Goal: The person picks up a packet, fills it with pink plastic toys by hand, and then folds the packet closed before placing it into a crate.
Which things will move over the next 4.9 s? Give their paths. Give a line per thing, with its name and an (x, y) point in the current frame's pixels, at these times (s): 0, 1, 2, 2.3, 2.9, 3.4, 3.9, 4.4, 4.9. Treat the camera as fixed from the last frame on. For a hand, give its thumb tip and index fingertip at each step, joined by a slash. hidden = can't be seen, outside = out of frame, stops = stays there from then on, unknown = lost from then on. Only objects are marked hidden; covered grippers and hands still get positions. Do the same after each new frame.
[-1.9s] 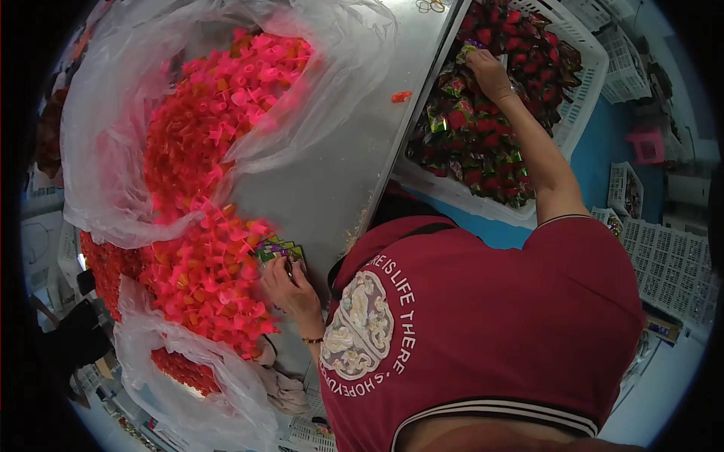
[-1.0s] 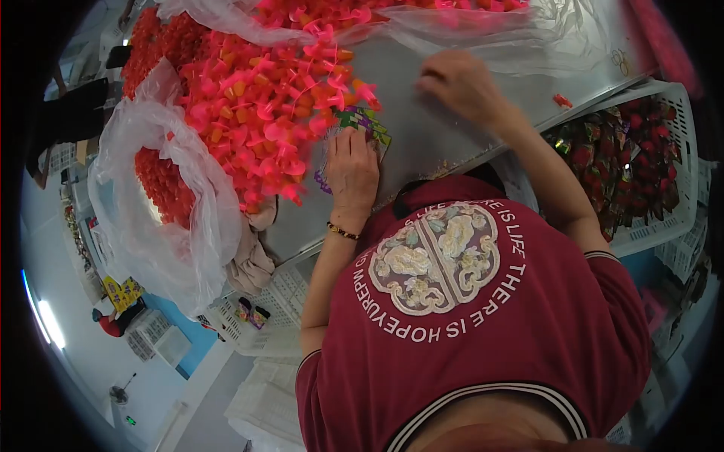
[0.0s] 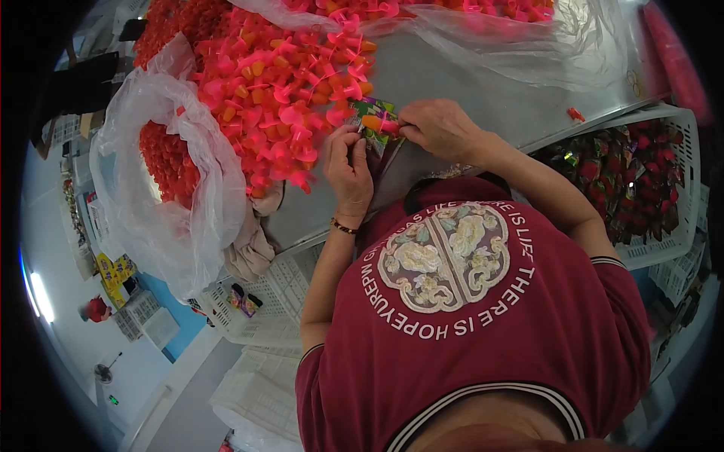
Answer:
purple and green foil packet: (377, 138) (378, 142) (373, 139) (375, 139) (381, 125) (379, 113) (382, 107) (381, 108) (396, 115)
pink and orange plastic toy: (381, 124) (379, 122) (366, 109) (378, 112) hidden hidden hidden hidden hidden
left hand: (359, 138)/(356, 138) (358, 124)/(355, 122) (342, 114)/(341, 113) (345, 112)/(344, 112) (363, 104)/(360, 104) (350, 88)/(359, 86) (360, 93)/(367, 97) (355, 97)/(362, 100) (366, 97)/(368, 88)
right hand: (405, 130)/(410, 124) (398, 112)/(404, 108) (392, 107)/(391, 119) (401, 112)/(404, 112) (383, 106)/(382, 96) (400, 102)/(385, 83) (413, 97)/(402, 87) (403, 110)/(400, 90) (396, 92)/(399, 83)

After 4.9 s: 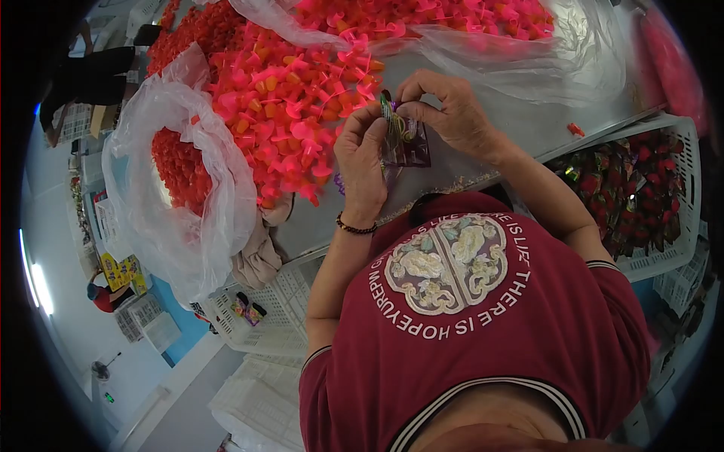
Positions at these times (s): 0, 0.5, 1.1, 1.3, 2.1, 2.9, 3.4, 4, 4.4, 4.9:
purple and green foil packet: (402, 133) (398, 132) (399, 121) (432, 133) (417, 110) (424, 129) (432, 133) (429, 120) (440, 130) (604, 149)
left hand: (374, 116)/(376, 106) (381, 122)/(383, 119) (380, 129)/(375, 125) (343, 121)/(339, 117) (427, 129)/(423, 114) (435, 141)/(438, 137) (437, 145)/(442, 139) (430, 139)/(434, 127) (435, 135)/(442, 127) (416, 143)/(424, 130)
right hand: (401, 111)/(404, 103) (409, 108)/(405, 96) (408, 109)/(405, 109) (452, 100)/(451, 102) (427, 96)/(426, 92) (446, 131)/(449, 112) (454, 132)/(464, 116) (480, 141)/(481, 103) (465, 141)/(461, 101) (617, 153)/(619, 145)

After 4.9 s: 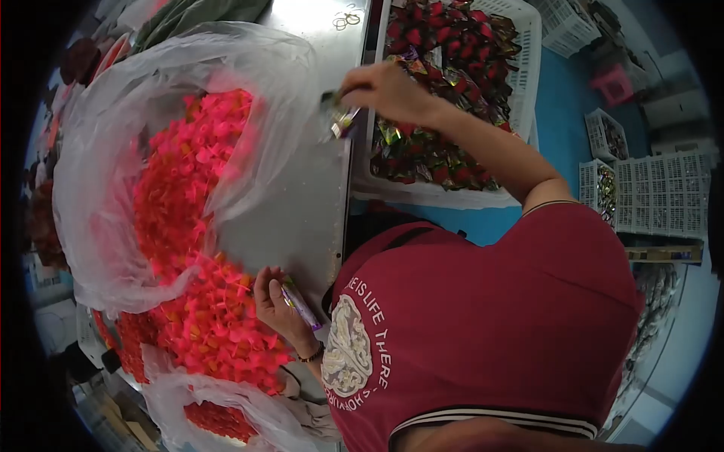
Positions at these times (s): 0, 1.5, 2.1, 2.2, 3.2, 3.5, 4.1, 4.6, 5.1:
purple and green foil packet: (299, 303) (299, 303) (299, 303) (299, 303) (299, 303) (299, 303) (270, 284) stops
pink and orange plastic toy: hidden hidden hidden hidden hidden (238, 273) (258, 251) (257, 271) (253, 272)
left hand: (272, 281)/(268, 268) (318, 340)/(308, 336) (308, 356)/(300, 355) (307, 363)/(298, 360) (280, 309)/(269, 310) (279, 301)/(268, 303) (267, 290)/(262, 290) (265, 292)/(261, 293) (261, 294)/(256, 295)
right hand: (348, 100)/(345, 93) (354, 126)/(360, 135) (352, 135)/(355, 131) (339, 138)/(343, 135) (236, 301)/(226, 302) (240, 273)/(228, 266) (267, 243)/(257, 242) (269, 264)/(257, 263) (267, 263)/(252, 265)

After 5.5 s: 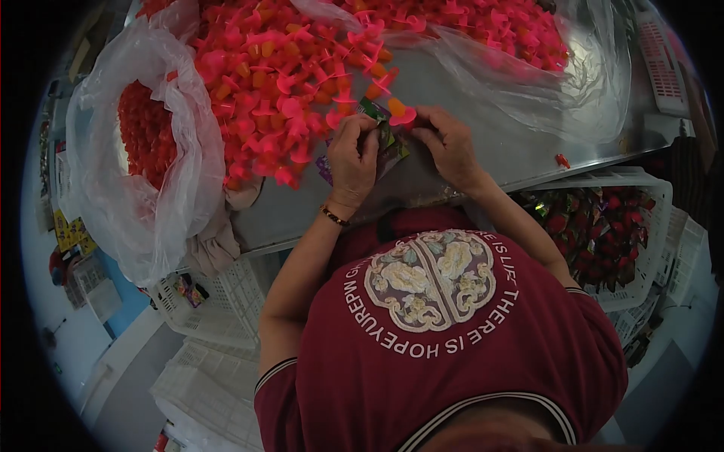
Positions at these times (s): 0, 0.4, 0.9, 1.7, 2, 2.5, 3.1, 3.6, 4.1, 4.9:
purple and green foil packet: (381, 133) (386, 136) (387, 143) (399, 139) (424, 128) (422, 129) (418, 134) (474, 142) (540, 268) (453, 109)
left hand: (371, 131)/(370, 125) (372, 126)/(369, 121) (384, 130)/(384, 125) (387, 111)/(400, 103) (414, 127)/(419, 117) (405, 114)/(407, 112) (409, 117)/(409, 114) (370, 112)/(379, 108) (373, 109)/(381, 106) (461, 134)/(460, 105)
right hand: (417, 131)/(410, 111) (432, 124)/(416, 113) (416, 138)/(393, 113) (433, 132)/(413, 97) (433, 144)/(425, 101) (434, 130)/(437, 96) (429, 117)/(431, 119) (482, 103)/(504, 102) (576, 233)/(585, 218) (477, 109)/(487, 88)

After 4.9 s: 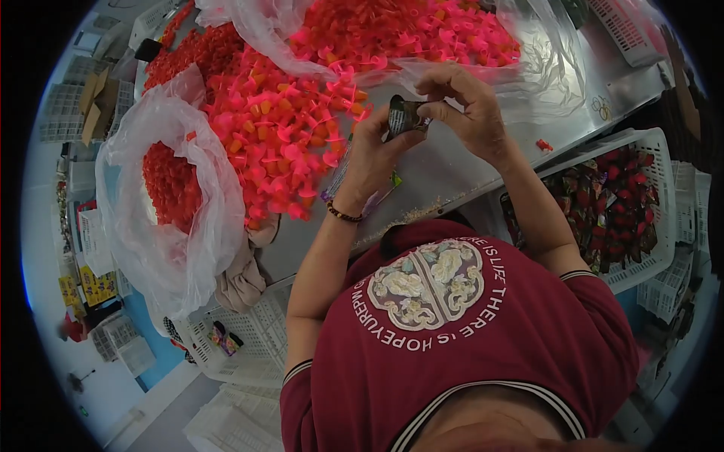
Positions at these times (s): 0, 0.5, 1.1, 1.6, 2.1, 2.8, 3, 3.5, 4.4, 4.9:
purple and green foil packet: (405, 119) (405, 116) (559, 150) (599, 246) hidden hidden hidden hidden hidden hidden
purple and green foil packet: (373, 184) (373, 184) (373, 184) (373, 184) (373, 184) (373, 149) (377, 156) (382, 161) (386, 164) (388, 166)
pink and orange plastic toy: hidden hidden hidden hidden hidden (384, 124) (382, 139) (385, 149) (392, 150) (397, 158)
left hand: (422, 138)/(417, 117) (410, 131)/(412, 116) (400, 152)/(405, 137) (374, 192)/(370, 175) (371, 185)/(364, 176) (368, 163)/(366, 159) stops
right hand: (419, 111)/(420, 93) (426, 106)/(425, 98) (567, 141)/(569, 132) (598, 258)/(599, 253) (431, 103)/(422, 91) (402, 133)/(401, 132) (400, 150)/(398, 147) (403, 159)/(401, 156) (409, 161)/(412, 159) (413, 159)/(417, 158)

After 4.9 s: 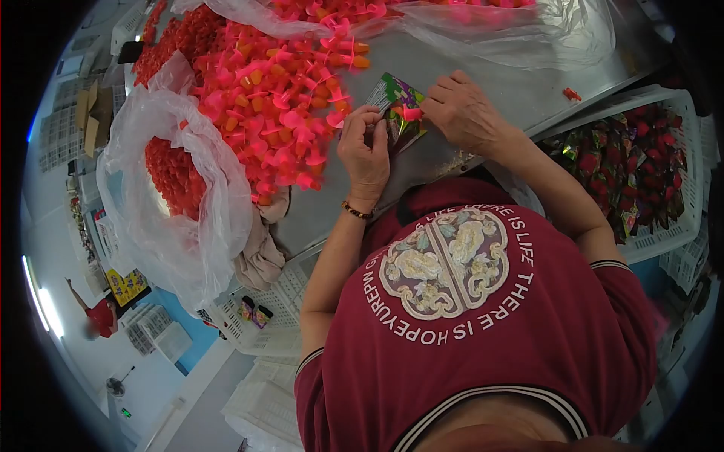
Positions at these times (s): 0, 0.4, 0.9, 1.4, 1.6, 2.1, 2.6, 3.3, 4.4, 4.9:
purple and green foil packet: (400, 123) (399, 122) (400, 119) (393, 117) (390, 131) (389, 124) (382, 115) (387, 119) (376, 121) (379, 113)
left hand: (380, 121)/(377, 118) (388, 120)/(386, 115) (379, 108)/(377, 104) (383, 102)/(384, 93) (381, 100)/(388, 97) (370, 101)/(373, 100) (356, 96)/(358, 96) (369, 97)/(376, 94) (343, 99)/(350, 105) (343, 97)/(352, 98)
right hand: (429, 113)/(433, 111) (420, 118)/(428, 120) (406, 107)/(404, 104) (400, 101)/(394, 94) (400, 105)/(393, 99) (399, 113)/(388, 93) (393, 103)/(389, 90) (402, 111)/(392, 91) (388, 106)/(384, 97) (386, 85)/(384, 82)

